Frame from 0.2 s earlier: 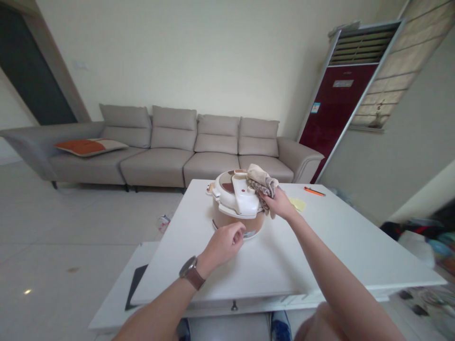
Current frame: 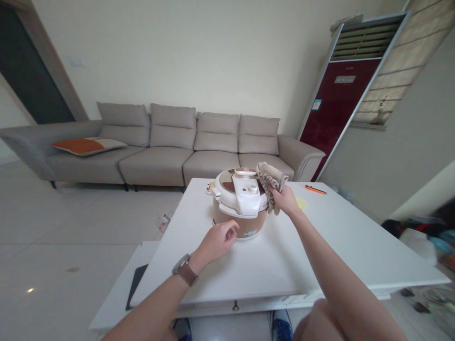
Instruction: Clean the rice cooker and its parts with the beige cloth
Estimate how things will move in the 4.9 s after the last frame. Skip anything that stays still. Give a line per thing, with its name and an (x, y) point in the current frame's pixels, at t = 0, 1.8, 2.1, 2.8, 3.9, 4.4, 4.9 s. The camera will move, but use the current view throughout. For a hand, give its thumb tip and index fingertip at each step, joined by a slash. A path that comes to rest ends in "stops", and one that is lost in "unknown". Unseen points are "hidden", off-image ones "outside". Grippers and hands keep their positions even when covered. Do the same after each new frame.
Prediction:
beige patterned cloth: (272, 182) (270, 202) (269, 207) (272, 202) hidden (274, 203) (275, 205)
left hand: (234, 235)/(240, 233) (226, 227)/(228, 221) (224, 225)/(226, 222) (225, 226)/(228, 223) (230, 227)/(232, 223) stops
right hand: (270, 186)/(267, 186) (268, 226)/(262, 209) (269, 231)/(262, 215) (270, 226)/(265, 209) unknown

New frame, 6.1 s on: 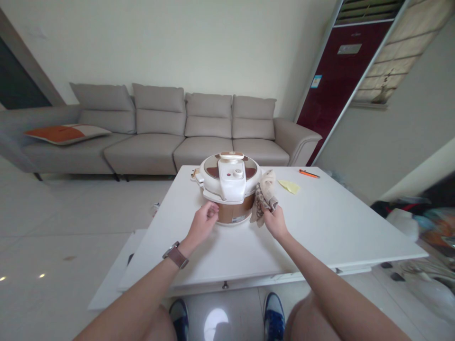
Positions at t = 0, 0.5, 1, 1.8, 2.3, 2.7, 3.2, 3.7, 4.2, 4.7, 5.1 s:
beige patterned cloth: (265, 196) (263, 196) (260, 205) (258, 214) (260, 213) (258, 214) (255, 216) (254, 217) (246, 222) (245, 234) (250, 227)
left hand: (216, 215)/(219, 211) (217, 215)/(220, 211) (217, 216)/(220, 211) (217, 216)/(220, 212) (218, 216)/(221, 212) (223, 220)/(226, 218) (242, 233)/(245, 224) (237, 219)/(238, 223) (229, 211)/(230, 214) (229, 210)/(230, 214) (244, 230)/(246, 232)
right hand: (263, 207)/(258, 206) (261, 209)/(255, 205) (258, 209)/(254, 207) (262, 207)/(259, 206) (263, 206)/(261, 204) (262, 207)/(260, 205) (258, 211)/(255, 209) (257, 214)/(256, 209) (257, 221)/(255, 216) (256, 231)/(255, 224) (253, 219)/(249, 218)

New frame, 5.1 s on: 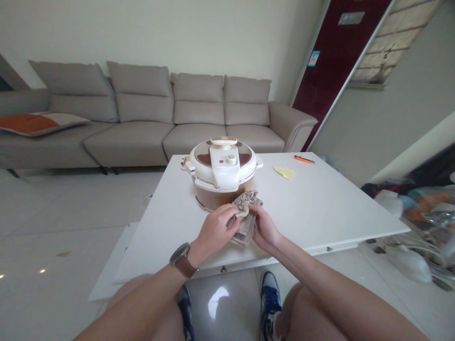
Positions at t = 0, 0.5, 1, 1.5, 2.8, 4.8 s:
beige patterned cloth: (245, 214) (246, 214) (241, 217) (241, 217) (257, 174) (251, 169)
left hand: (238, 218)/(241, 220) (240, 226)/(243, 219) (230, 208)/(229, 212) (232, 211)/(231, 215) (214, 198)/(216, 200) (208, 198)/(210, 198)
right hand: (248, 206)/(244, 206) (249, 212)/(247, 211) (251, 214)/(251, 212) (249, 212)/(246, 211) (245, 195)/(249, 181) (246, 193)/(242, 175)

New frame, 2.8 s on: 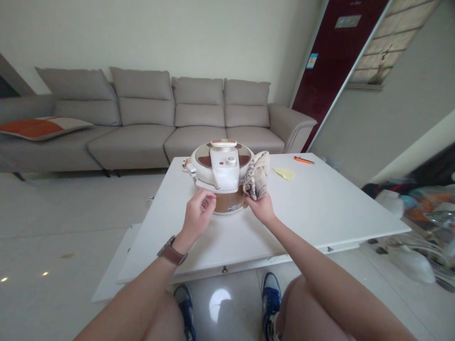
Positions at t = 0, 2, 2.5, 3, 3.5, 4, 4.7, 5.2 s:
beige patterned cloth: (257, 175) (251, 170) (250, 185) (249, 198) (248, 209) (227, 220) (239, 214) (248, 212)
left hand: (215, 198)/(216, 201) (209, 199)/(210, 199) (207, 199)/(209, 199) (206, 199)/(207, 198) (204, 199)/(206, 199) (200, 198)/(202, 198) (196, 199)/(198, 198) (210, 189)/(213, 193)

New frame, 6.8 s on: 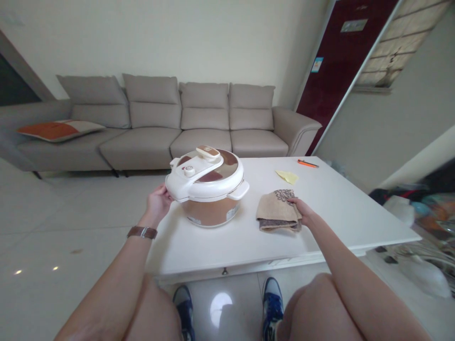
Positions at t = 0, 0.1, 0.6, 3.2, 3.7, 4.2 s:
beige patterned cloth: (278, 210) (279, 211) (259, 198) (246, 171) (252, 162) (243, 159)
white and brown rice cooker: (209, 186) (207, 186) (208, 185) (218, 180) stops
left hand: (170, 185)/(168, 188) (168, 185)/(168, 186) (177, 198)/(176, 193) (196, 194)/(190, 187) (196, 197)/(191, 188) (201, 200)/(194, 188)
right hand: (285, 202)/(279, 203) (286, 203)/(280, 204) (266, 188)/(260, 185) (240, 194)/(243, 176) (245, 179)/(243, 168) (240, 180)/(230, 165)

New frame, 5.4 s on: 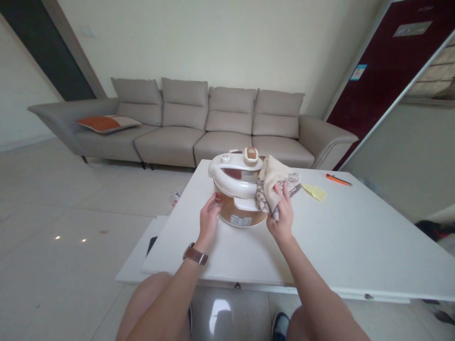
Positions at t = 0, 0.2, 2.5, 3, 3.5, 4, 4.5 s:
beige patterned cloth: (276, 183) (273, 179) (282, 202) (282, 182) (277, 191) (272, 200) (270, 222)
right hand: (267, 208)/(267, 190) (268, 202)/(265, 184) (284, 198)/(279, 195) (275, 200)/(279, 184) unknown

